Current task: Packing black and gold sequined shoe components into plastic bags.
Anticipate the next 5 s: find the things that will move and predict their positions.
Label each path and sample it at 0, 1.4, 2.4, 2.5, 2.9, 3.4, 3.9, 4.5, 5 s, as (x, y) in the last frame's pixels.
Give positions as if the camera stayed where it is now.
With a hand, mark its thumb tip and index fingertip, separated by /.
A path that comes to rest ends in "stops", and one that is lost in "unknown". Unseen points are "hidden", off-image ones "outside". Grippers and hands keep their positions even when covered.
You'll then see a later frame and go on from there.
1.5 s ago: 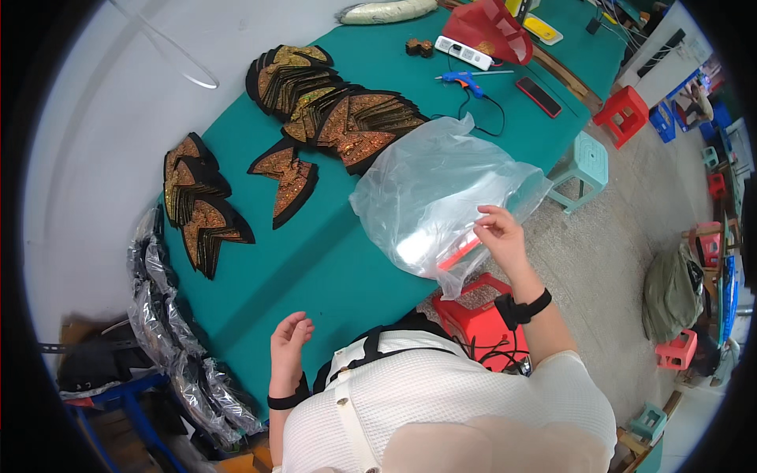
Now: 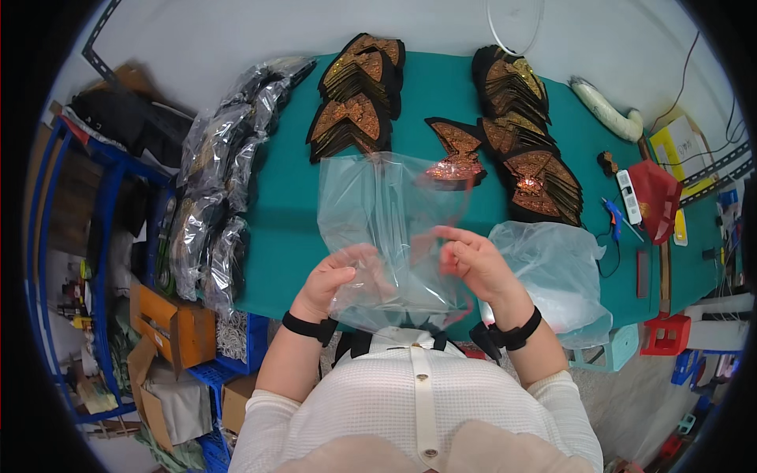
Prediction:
clear plastic bag with red seal strip: (394, 240) (423, 260) (255, 187) (265, 192) (335, 221) (341, 246) (317, 237) stops
left hand: (349, 274)/(371, 248) (356, 270)/(357, 247) (226, 255)/(268, 221) (216, 254)/(253, 219) (285, 262)/(281, 252) (291, 285)/(274, 282) (289, 308)/(269, 294) (298, 313)/(285, 301) (311, 291)/(305, 277)
right hand: (455, 246)/(438, 233) (440, 268)/(453, 245) (311, 137)/(296, 130) (326, 143)/(313, 137) (394, 235)/(397, 241) (401, 272)/(414, 279) (380, 150)/(390, 126) (363, 138)/(356, 102) (360, 138)/(356, 108)

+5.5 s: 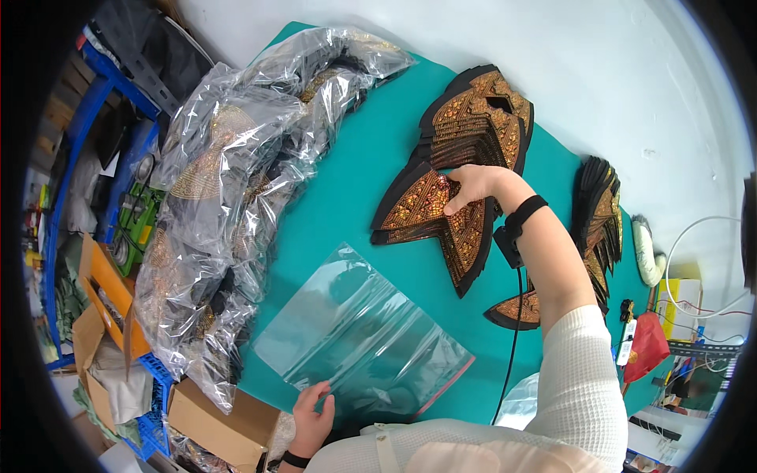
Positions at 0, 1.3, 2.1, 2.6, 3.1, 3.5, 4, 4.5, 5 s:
stack of black and gold sequined shoe pieces: (440, 210) (491, 295) outside outside (375, 461) (347, 449) (340, 464) outside (349, 460)
left hand: (330, 398)/(327, 384) (347, 432)/(350, 405) outside/(401, 411) outside/(406, 440) outside/(409, 442) (337, 460)/(389, 388) outside/(371, 387) outside/(372, 397) (326, 453)/(378, 389)
right hand: (451, 218)/(450, 180) (513, 321)/(510, 252) outside/(404, 472) outside outside/(403, 470) outside/(421, 455) outside/(408, 468) outside/(408, 472) outside

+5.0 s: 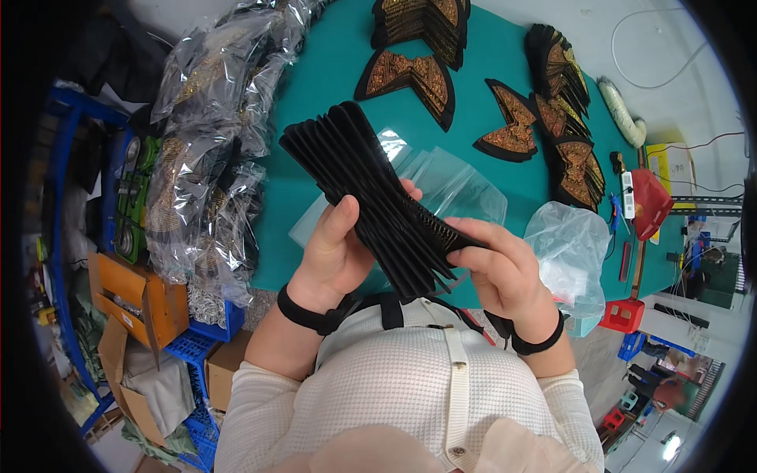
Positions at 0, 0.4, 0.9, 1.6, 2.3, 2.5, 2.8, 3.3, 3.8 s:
stack of black and gold sequined shoe pieces: (373, 201) (374, 195) (376, 196) (378, 190) (375, 188) (377, 188) (374, 181) (360, 174) (346, 161)
right hand: (471, 262)/(457, 249) (458, 287)/(457, 245) (458, 284)/(458, 242) (453, 281)/(461, 241) (454, 256)/(463, 229) (451, 268)/(457, 235) (435, 266)/(450, 221) (429, 228)/(430, 172) (424, 90)/(432, 69)

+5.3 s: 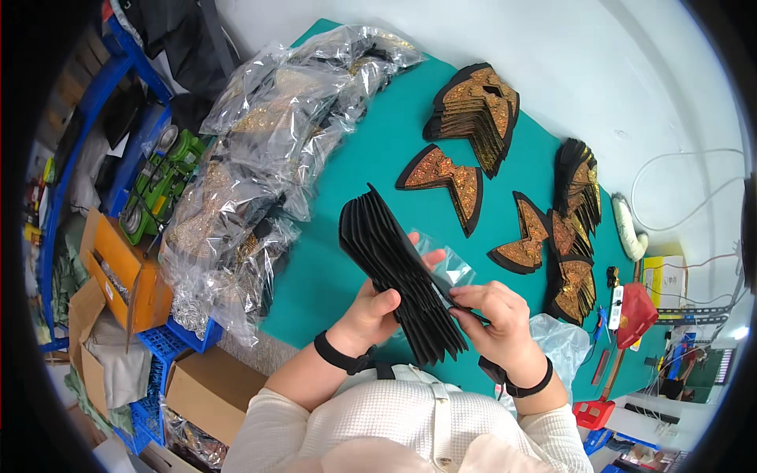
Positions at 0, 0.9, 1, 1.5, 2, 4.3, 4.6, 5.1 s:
clear plastic bag with red seal strip: (440, 266) (440, 266) (440, 266) (440, 266) (440, 266) (420, 317) (414, 314) (408, 311)
stack of black and gold sequined shoe pieces: (396, 274) (445, 333) (448, 329) (401, 323) (440, 357) (517, 376) (486, 379) (470, 377)
left hand: (393, 296)/(418, 236) (445, 400)/(470, 322) (452, 382)/(463, 311) (434, 326)/(429, 273) (433, 368)/(450, 392) (408, 336)/(412, 325) (420, 346)/(426, 330) (419, 339)/(419, 330)
right hand: (456, 312)/(463, 302) (459, 378)/(475, 340) (460, 365)/(473, 330) (475, 358)/(426, 362) (475, 353)/(432, 338) (524, 387)/(525, 365) (494, 386)/(492, 367) (480, 381)/(476, 371)

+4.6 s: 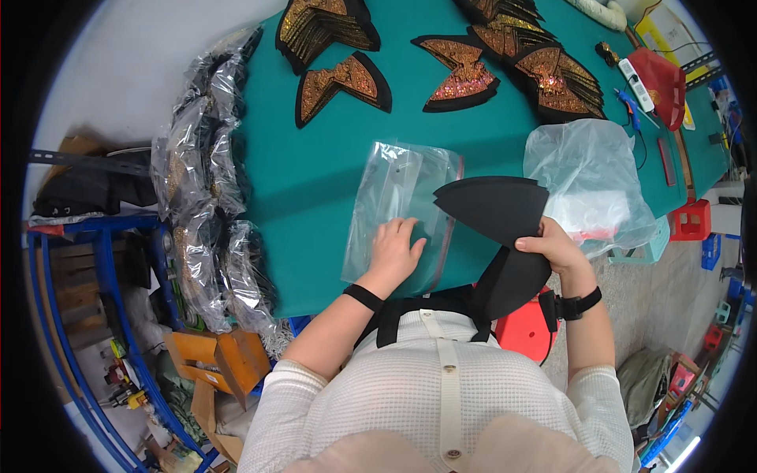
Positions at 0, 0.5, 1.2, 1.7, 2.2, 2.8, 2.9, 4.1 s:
clear plastic bag with red seal strip: (402, 216) (401, 215) (401, 215) (399, 216) (406, 206) (455, 218) (460, 218) (473, 213)
stack of black and gold sequined shoe pieces: (509, 239) (505, 245) (507, 238) (501, 235) (493, 241) (533, 226) (535, 226) (501, 243)
left hand: (421, 243)/(415, 223) (423, 236)/(415, 228) (425, 217)/(418, 214) (415, 215)/(413, 213) (439, 208)/(436, 204) (443, 187)/(441, 185) (445, 186)/(444, 185) (468, 163)/(462, 165)
right hand: (518, 244)/(512, 221) (514, 244)/(511, 235) (512, 234)/(510, 231) (517, 233)/(497, 220) (497, 241)/(489, 226) (550, 227)/(528, 204) (550, 228)/(527, 205) (487, 249)/(498, 221)

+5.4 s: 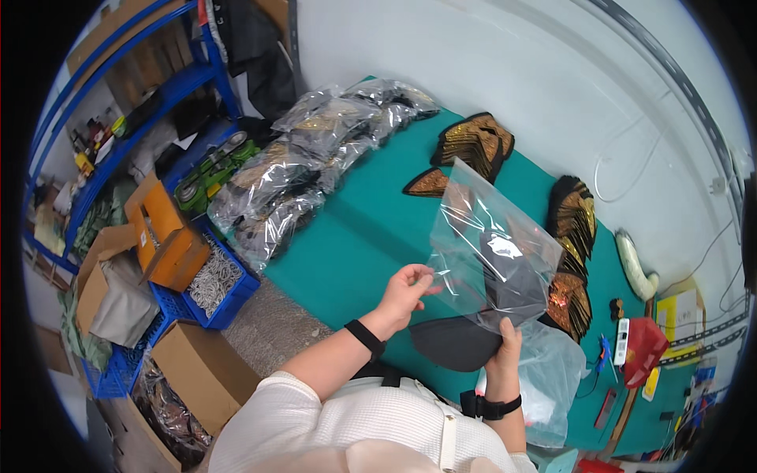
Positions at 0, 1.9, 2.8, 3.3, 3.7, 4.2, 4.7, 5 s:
clear plastic bag with red seal strip: (491, 246) (410, 284) (400, 268) (401, 261) (388, 265) (378, 268) (376, 258) (382, 267)
stack of black and gold sequined shoe pieces: (491, 310) (397, 267) (387, 252) (390, 248) (369, 253) (365, 256) (365, 248) (368, 241)
left hand: (431, 278)/(432, 273) (397, 367)/(391, 368) (379, 323)/(385, 323) (374, 316)/(380, 323) (380, 299)/(379, 282) (412, 275)/(419, 265) (384, 289)/(382, 268) (350, 299)/(352, 308)
right hand: (507, 319)/(499, 305) (408, 268)/(405, 265) (408, 258)/(396, 255) (400, 252)/(396, 250) (372, 260)/(369, 268) (366, 276)/(382, 275) (367, 271)/(372, 264) (379, 245)/(376, 248)

